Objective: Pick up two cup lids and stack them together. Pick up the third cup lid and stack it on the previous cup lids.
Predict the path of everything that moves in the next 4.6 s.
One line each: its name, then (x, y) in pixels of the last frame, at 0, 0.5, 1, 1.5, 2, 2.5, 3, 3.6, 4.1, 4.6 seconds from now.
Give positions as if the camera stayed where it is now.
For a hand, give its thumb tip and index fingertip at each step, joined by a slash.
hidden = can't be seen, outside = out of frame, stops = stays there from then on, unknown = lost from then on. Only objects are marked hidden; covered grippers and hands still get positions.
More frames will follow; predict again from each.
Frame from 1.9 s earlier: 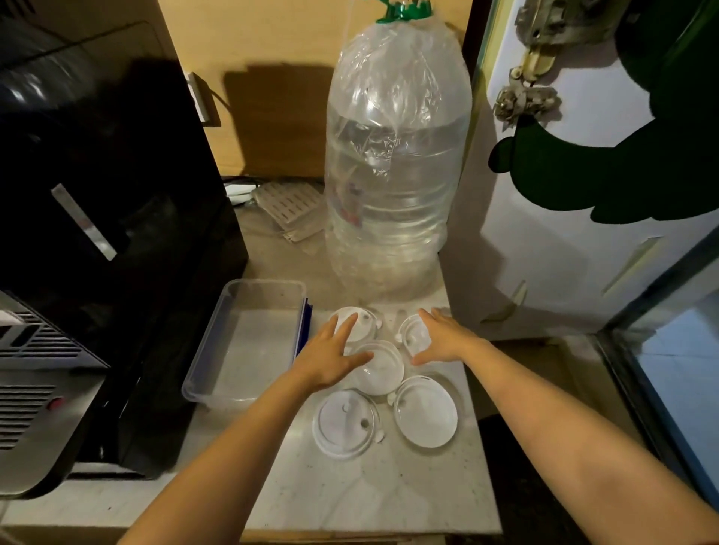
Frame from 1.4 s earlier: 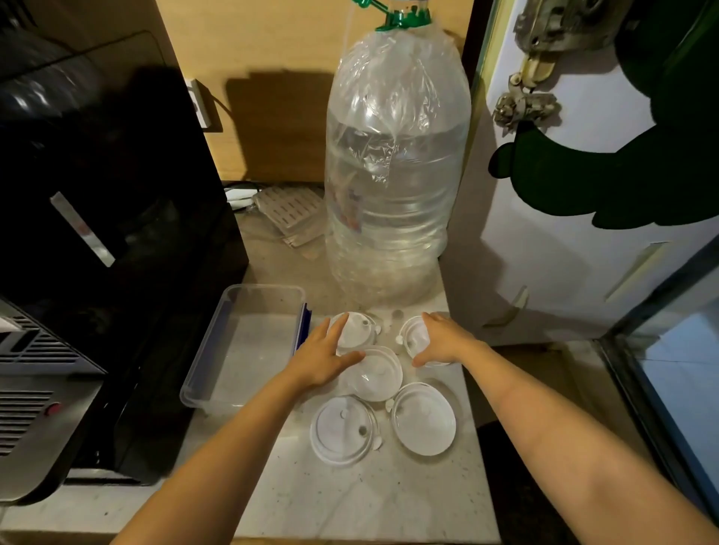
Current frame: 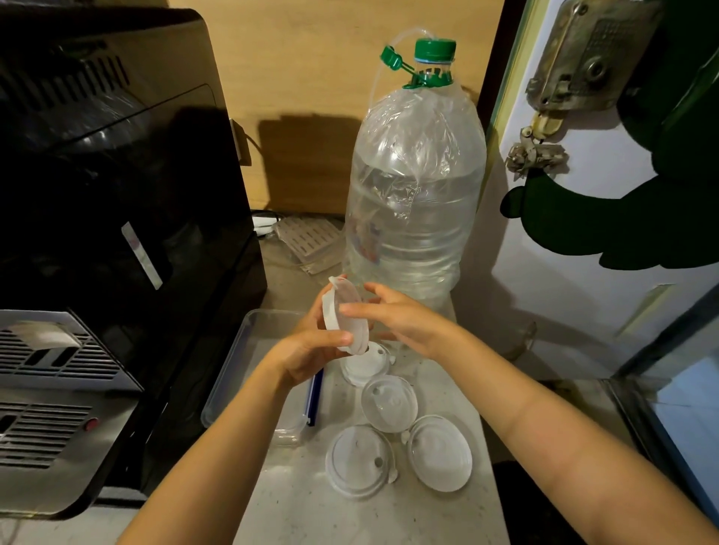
white plastic cup lid: (346, 317) (320, 329) (309, 342) (312, 337) (322, 334) (325, 331) (314, 313) (316, 311) (322, 331) hidden
white plastic cup lid: (390, 403) (386, 405) (383, 399) (393, 390) (397, 367) (375, 329) (344, 312) (341, 311) (346, 331) (349, 384)
left hand: (358, 342)/(360, 283) (327, 345)/(336, 299) (316, 360)/(328, 312) (319, 355)/(331, 312) (328, 352)/(339, 308) (331, 348)/(346, 307) (328, 334)/(355, 300) (338, 340)/(359, 303) (345, 353)/(361, 312) (350, 413)/(364, 357)
right hand: (335, 310)/(356, 286) (351, 406)/(389, 357) (356, 413)/(397, 371) (365, 407)/(398, 370) (366, 389)/(395, 350) (348, 361)/(361, 310) (314, 342)/(336, 288) (318, 348)/(330, 276) (330, 367)/(342, 301) (417, 479)/(425, 386)

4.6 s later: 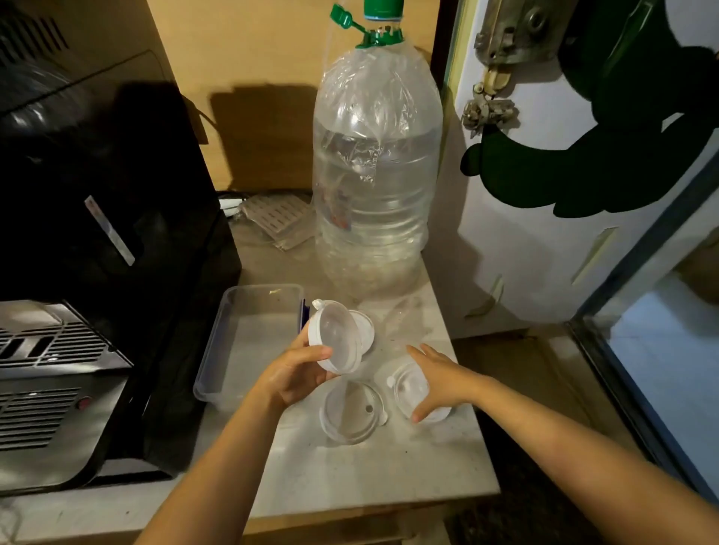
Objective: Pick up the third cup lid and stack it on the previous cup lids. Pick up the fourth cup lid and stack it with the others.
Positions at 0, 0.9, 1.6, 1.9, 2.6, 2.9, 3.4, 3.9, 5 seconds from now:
white plastic cup lid: (420, 392) (410, 342) (354, 307) (341, 298) (292, 331) (281, 346) (272, 355) (269, 343) hidden
white plastic cup lid: (351, 410) (351, 410) (351, 410) (351, 410) (351, 410) (351, 410) (345, 422) (343, 344) (314, 295)
left hand: (340, 361)/(347, 315) (347, 377)/(356, 325) (354, 323)/(360, 277) (345, 316)/(352, 272) (300, 346)/(309, 296) (297, 359)/(305, 304) (288, 364)/(294, 312) (285, 359)/(297, 308) (299, 311)/(315, 282)
right hand: (407, 419)/(407, 340) (393, 373)/(404, 297) (335, 331)/(344, 254) (323, 328)/(333, 247) (336, 366)/(344, 287) (355, 431)/(324, 360) (354, 432)/(315, 397) (350, 378)/(321, 321) (306, 319)/(325, 268)

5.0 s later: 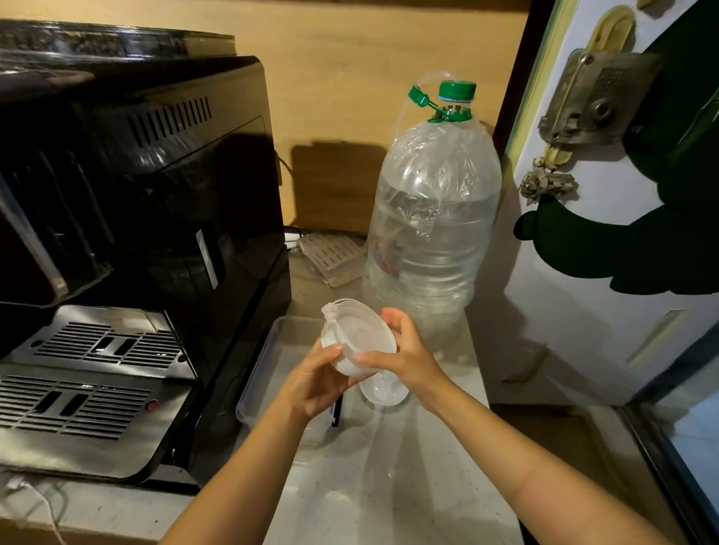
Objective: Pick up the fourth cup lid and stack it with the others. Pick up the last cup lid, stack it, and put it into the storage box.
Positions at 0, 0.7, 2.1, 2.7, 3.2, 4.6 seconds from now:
white plastic cup lid: (364, 336) (362, 346) (330, 342) (317, 333) (326, 331) hidden
white plastic cup lid: (384, 384) (384, 384) (384, 383) (379, 381) (388, 343) (360, 319)
left hand: (352, 350)/(365, 323) (362, 367)/(368, 324) (329, 340)/(336, 324) (313, 329)/(316, 320) (331, 329)/(327, 318) (356, 319)/(367, 306)
right hand: (355, 358)/(376, 311) (348, 365)/(364, 312) (361, 369)/(403, 353) (353, 382)/(402, 358) (370, 358)/(401, 326) (348, 346)/(357, 278)

